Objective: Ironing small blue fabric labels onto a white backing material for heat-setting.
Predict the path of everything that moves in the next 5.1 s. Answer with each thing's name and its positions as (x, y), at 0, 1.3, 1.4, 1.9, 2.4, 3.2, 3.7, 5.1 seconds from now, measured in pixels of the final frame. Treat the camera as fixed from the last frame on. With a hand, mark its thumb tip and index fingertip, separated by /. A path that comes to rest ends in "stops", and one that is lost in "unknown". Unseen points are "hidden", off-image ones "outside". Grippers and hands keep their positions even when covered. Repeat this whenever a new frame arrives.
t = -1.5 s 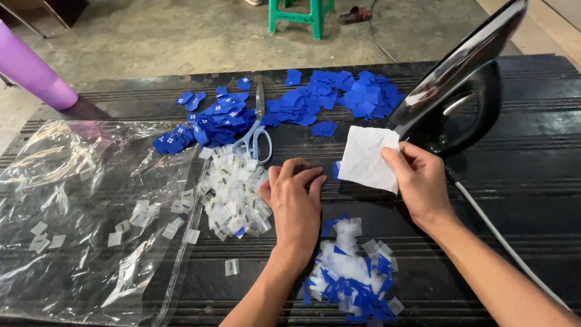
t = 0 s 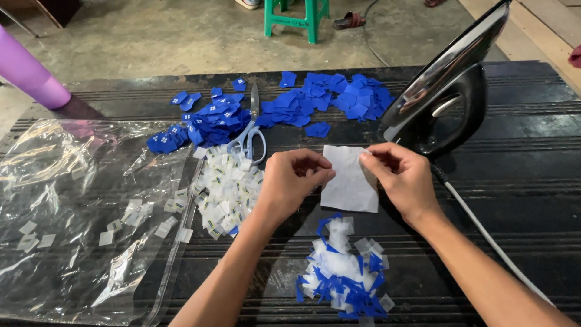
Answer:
black electric iron: (443, 94) (443, 94) (443, 94) (443, 94) (443, 94) (423, 122) (426, 181) (422, 179)
right hand: (360, 156)/(364, 158) (341, 174)/(345, 164) (339, 173)/(345, 163) (342, 173)/(347, 162) (438, 133)/(476, 131) (419, 83)/(446, 114) (383, 153)/(420, 146) (378, 150)/(413, 153)

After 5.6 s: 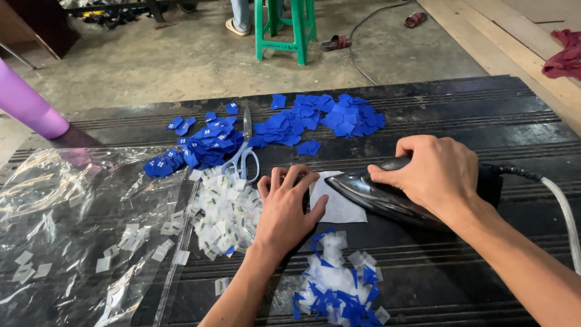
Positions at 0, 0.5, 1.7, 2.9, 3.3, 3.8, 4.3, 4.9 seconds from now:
white pressing cloth: (338, 198) (338, 198) (337, 193) (314, 162) (309, 168) (285, 168) (277, 167) (277, 167)
black electric iron: (410, 193) (405, 118) (418, 113) stops
left hand: (327, 197)/(318, 180) (327, 197)/(318, 179) (340, 221)/(324, 193) (300, 175)/(304, 172) (312, 177)/(303, 176) (299, 175)/(285, 170) (283, 185)/(275, 155) (327, 196)/(318, 183)
right hand: (368, 167)/(404, 173) (432, 84)/(441, 114) (366, 177)/(363, 168) (339, 199)/(324, 186) (340, 196)/(328, 188) (343, 195)/(332, 193) (343, 193)/(334, 191) (328, 185)/(328, 175)

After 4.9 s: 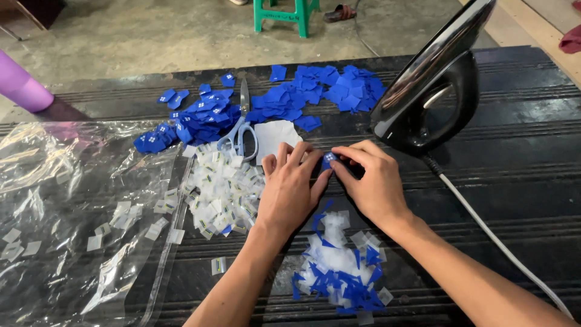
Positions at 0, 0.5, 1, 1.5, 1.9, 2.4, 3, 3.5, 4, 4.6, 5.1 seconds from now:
small blue fabric label: (329, 161) (327, 162) (331, 164) (332, 162) (331, 163) (324, 160) (322, 160) (324, 159) (324, 158) (330, 164) (227, 101)
small clear transfer film: (330, 157) (328, 159) (331, 159) (333, 156) (332, 157) (335, 207) hidden hidden hidden hidden hidden
left hand: (330, 174)/(320, 159) (327, 174)/(322, 159) (327, 163)/(326, 151) (328, 164)/(322, 143) (327, 165)/(323, 143) (315, 156)/(310, 142) (313, 155)/(306, 141) (312, 152)/(306, 142) (314, 154)/(307, 142) (327, 160)/(316, 143) (230, 101)/(233, 101)
right hand: (331, 162)/(331, 151) (333, 164)/(330, 153) (334, 166)/(334, 156) (335, 165)/(333, 156) (335, 164)/(334, 157) (340, 205)/(339, 202) (339, 213)/(328, 210) (331, 223)/(317, 223) (340, 187)/(333, 189) (330, 153)/(331, 148) (345, 150)/(335, 147)

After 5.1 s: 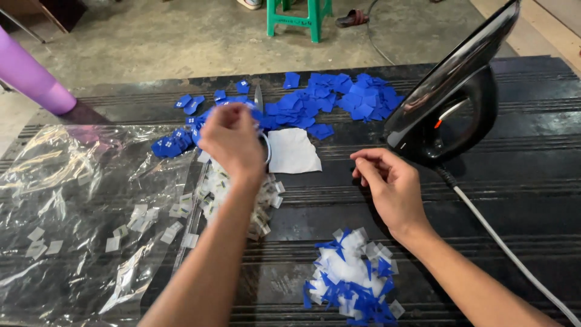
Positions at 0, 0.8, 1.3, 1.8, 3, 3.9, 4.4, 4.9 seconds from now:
small blue fabric label: (320, 132) (321, 130) (337, 150) (342, 179) (343, 176) stops
left hand: (246, 109)/(249, 108) (315, 160)/(317, 153) (320, 170)/(326, 147) (328, 178)/(343, 167) (325, 198)/(339, 175) (257, 177)/(257, 167) (247, 182)/(243, 178) (313, 159)/(299, 147)
right hand: (359, 161)/(349, 156) (330, 153)/(327, 133) (346, 176)/(340, 156) (348, 188)/(342, 180) (355, 193)/(349, 189) (348, 187)/(345, 185) (347, 190)/(344, 182) (349, 187)/(345, 178)

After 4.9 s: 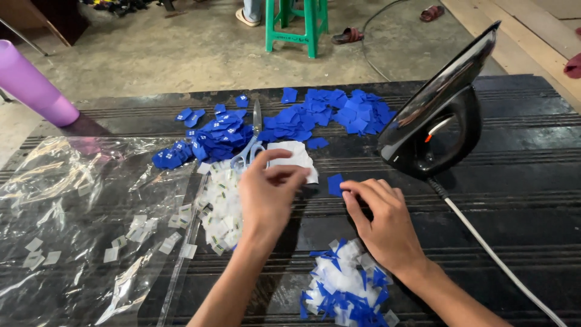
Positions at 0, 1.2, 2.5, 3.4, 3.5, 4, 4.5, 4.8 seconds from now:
left hand: (309, 171)/(295, 159) (337, 194)/(335, 191) stops
right hand: (344, 198)/(340, 189) (340, 180)/(338, 175) (337, 179)/(333, 173) (339, 177)/(337, 168) (342, 178)/(340, 167) (336, 177)/(334, 166) stops

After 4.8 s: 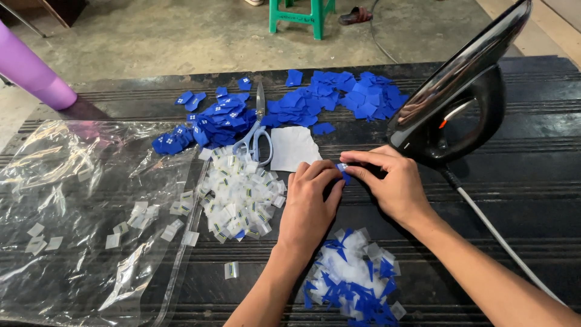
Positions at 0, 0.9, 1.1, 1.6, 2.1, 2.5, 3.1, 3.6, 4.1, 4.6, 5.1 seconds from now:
white pressing cloth: (294, 149) (294, 149) (294, 149) (294, 149) (295, 144) (326, 146) (361, 176) (356, 177) (357, 178) (358, 177) (363, 178)
left hand: (342, 183)/(343, 177) (342, 183)/(343, 178) (342, 183)/(343, 177) (343, 180)/(343, 180) (300, 174)/(303, 140) (330, 173)/(343, 154) (350, 188)/(338, 155) (353, 190)/(339, 172) (346, 185)/(338, 167) stops
right hand: (345, 166)/(342, 153) (346, 167)/(343, 152) (346, 168)/(343, 153) (353, 163)/(351, 151) (356, 156)/(354, 151) (371, 144)/(354, 164) (366, 160)/(374, 164) (355, 172)/(353, 166) (351, 177)/(353, 170) (360, 180)/(359, 172) (456, 117)/(508, 135)

